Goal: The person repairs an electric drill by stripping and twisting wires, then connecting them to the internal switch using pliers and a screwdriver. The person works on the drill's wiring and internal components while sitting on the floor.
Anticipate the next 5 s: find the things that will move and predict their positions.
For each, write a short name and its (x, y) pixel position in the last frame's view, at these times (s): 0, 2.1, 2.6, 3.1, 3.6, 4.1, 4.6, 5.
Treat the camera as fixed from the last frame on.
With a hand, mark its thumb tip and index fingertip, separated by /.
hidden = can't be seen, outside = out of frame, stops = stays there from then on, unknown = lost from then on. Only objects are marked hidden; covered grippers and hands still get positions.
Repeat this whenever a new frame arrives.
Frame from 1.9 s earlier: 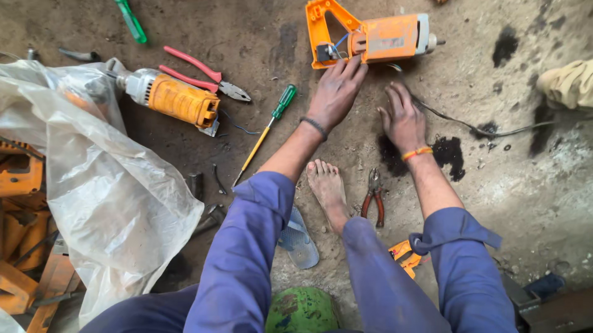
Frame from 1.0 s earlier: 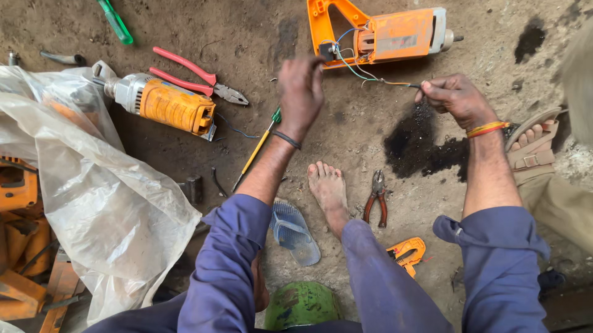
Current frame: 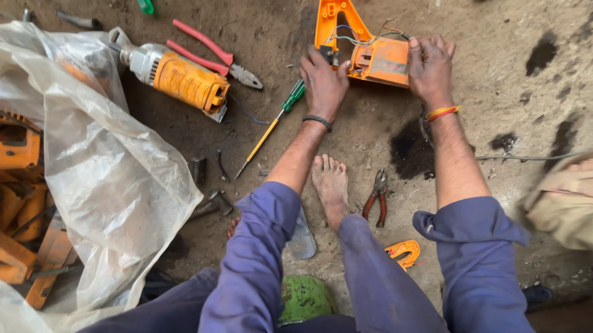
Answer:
orange drill with open angular handle and grey label: (378, 60) (345, 105) (343, 102) (350, 99) (340, 107) stops
black power cord with stripped wire ends: (424, 130) (446, 115) (420, 105) (401, 98) (481, 135) (420, 192) (412, 196) (441, 141)
left hand: (353, 53)/(313, 36) (323, 77)/(303, 71) (323, 78)/(303, 71) (326, 80)/(300, 73) (306, 149)/(297, 144) (324, 176)/(323, 171) (298, 332)/(296, 302) outside/(291, 329)
right hand: (398, 13)/(399, 30) (315, 78)/(314, 22) unknown

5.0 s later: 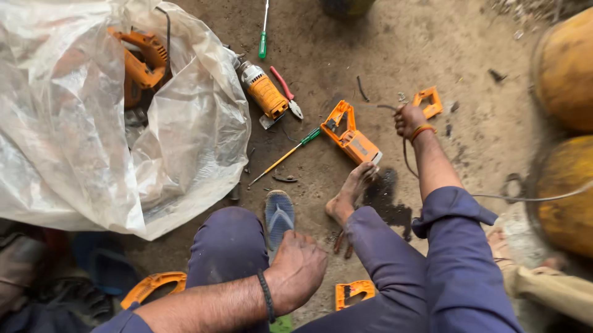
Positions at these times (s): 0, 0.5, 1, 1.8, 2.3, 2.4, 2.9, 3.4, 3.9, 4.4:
black power cord with stripped wire ends: (408, 163) (463, 177) (450, 161) (432, 155) (425, 146) (426, 148) (433, 147) (418, 144) (429, 147) (432, 158)
left hand: (306, 273)/(303, 263) (289, 265)/(285, 255) (289, 263)/(287, 257) (282, 257)/(278, 256) (282, 255)/(280, 252) (282, 258)/(279, 254) (282, 263)/(280, 259) (267, 253)/(260, 243) (282, 262)/(275, 261) (286, 267)/(278, 266)
right hand: (394, 106)/(393, 108) (399, 102)/(394, 101) (391, 89)/(391, 90) (384, 92)/(385, 91) (378, 85)/(378, 82) (377, 86)/(377, 84) (380, 84)/(380, 83) (376, 77)/(378, 80) (384, 84)/(382, 81) (382, 86)/(381, 83)

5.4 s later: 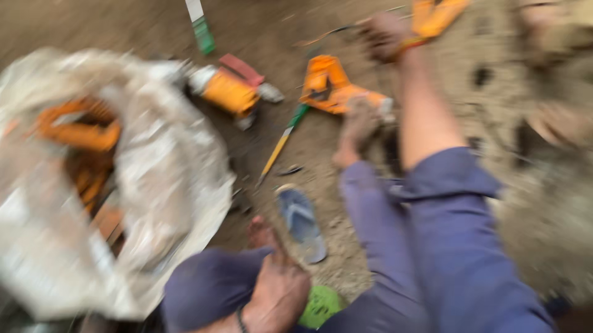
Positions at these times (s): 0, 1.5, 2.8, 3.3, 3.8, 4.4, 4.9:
black power cord with stripped wire ends: hidden (408, 122) (455, 144) (430, 116) (429, 116) (432, 123) (414, 189)
left hand: (296, 285)/(292, 282) (307, 91)/(305, 90) (337, 83)/(339, 78) (344, 86)/(343, 86) (322, 65)/(324, 69) (328, 73)/(342, 77) (298, 90)/(312, 93)
right hand: (347, 20)/(350, 25) (391, 59)/(391, 72) (375, 76)/(378, 67) (340, 86)/(340, 82) (337, 97)/(343, 106) (344, 103)/(348, 109) (428, 154)/(425, 157)

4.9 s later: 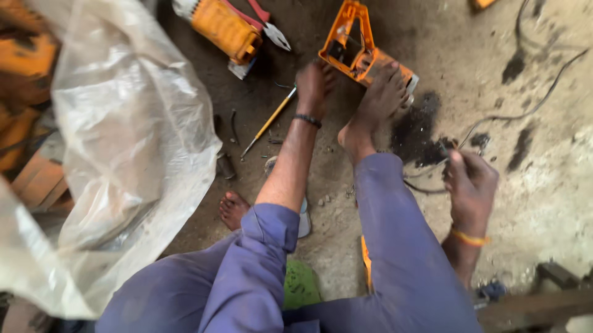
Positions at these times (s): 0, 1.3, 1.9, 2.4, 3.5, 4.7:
orange drill with open rounded handle and blue label: (367, 259) (367, 259) (369, 246) (362, 252) (328, 197) (329, 198)
black power cord with stripped wire ends: (426, 190) (551, 324) (436, 212) (370, 178) (404, 181) hidden
left hand: (315, 41)/(331, 47) (352, 307)/(372, 299) (393, 230)/(390, 225) (379, 241)/(373, 236) (339, 186)/(330, 177) unknown
right hand: (454, 155)/(448, 156) outside/(519, 319) (378, 275)/(425, 264) (359, 271)/(397, 253) (328, 218)/(361, 186) (327, 221)/(359, 188)

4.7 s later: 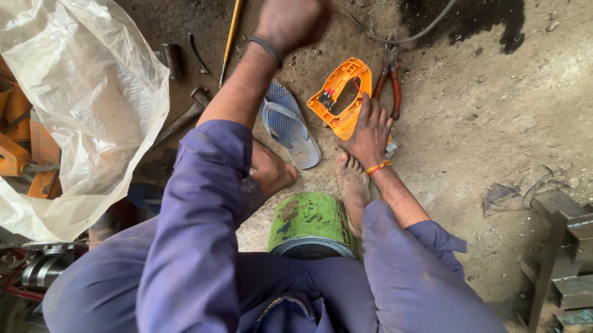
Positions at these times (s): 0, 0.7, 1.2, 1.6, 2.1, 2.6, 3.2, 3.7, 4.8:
orange drill with open rounded handle and blue label: (347, 116) (328, 93) (337, 103) (323, 94) stops
black power cord with stripped wire ends: hidden (376, 22) (381, 25) (412, 39) (398, 46) outside (389, 99) (517, 28) (474, 62)
right hand: (339, 140)/(366, 87) (320, 118)/(344, 51) (355, 125)/(378, 85) (405, 198)/(395, 173) (388, 163)/(388, 134) outside outside (537, 4)/outside (354, 54)/(357, 62)

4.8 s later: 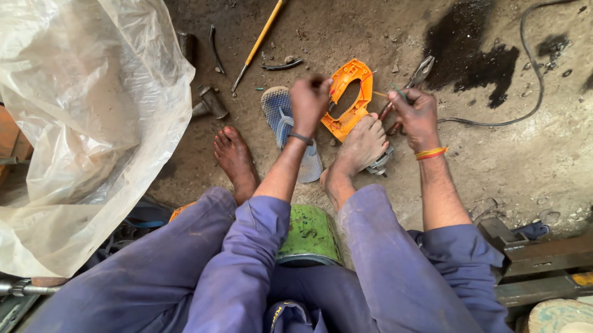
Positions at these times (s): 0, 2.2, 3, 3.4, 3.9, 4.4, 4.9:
black power cord with stripped wire ends: (491, 123) (443, 119) (442, 119) (443, 119) (448, 119) stops
left hand: (338, 72)/(332, 73) (338, 82)/(337, 77) (331, 87)/(337, 76) (322, 97)/(332, 84) (321, 101)/(331, 88) (330, 97)/(332, 89) (343, 91)/(340, 98)
right hand: (383, 87)/(383, 95) (338, 87)/(342, 80) (333, 96)/(336, 93) (329, 94)/(336, 85) (331, 87)/(336, 75) (332, 87)/(332, 73) (323, 98)/(325, 87)

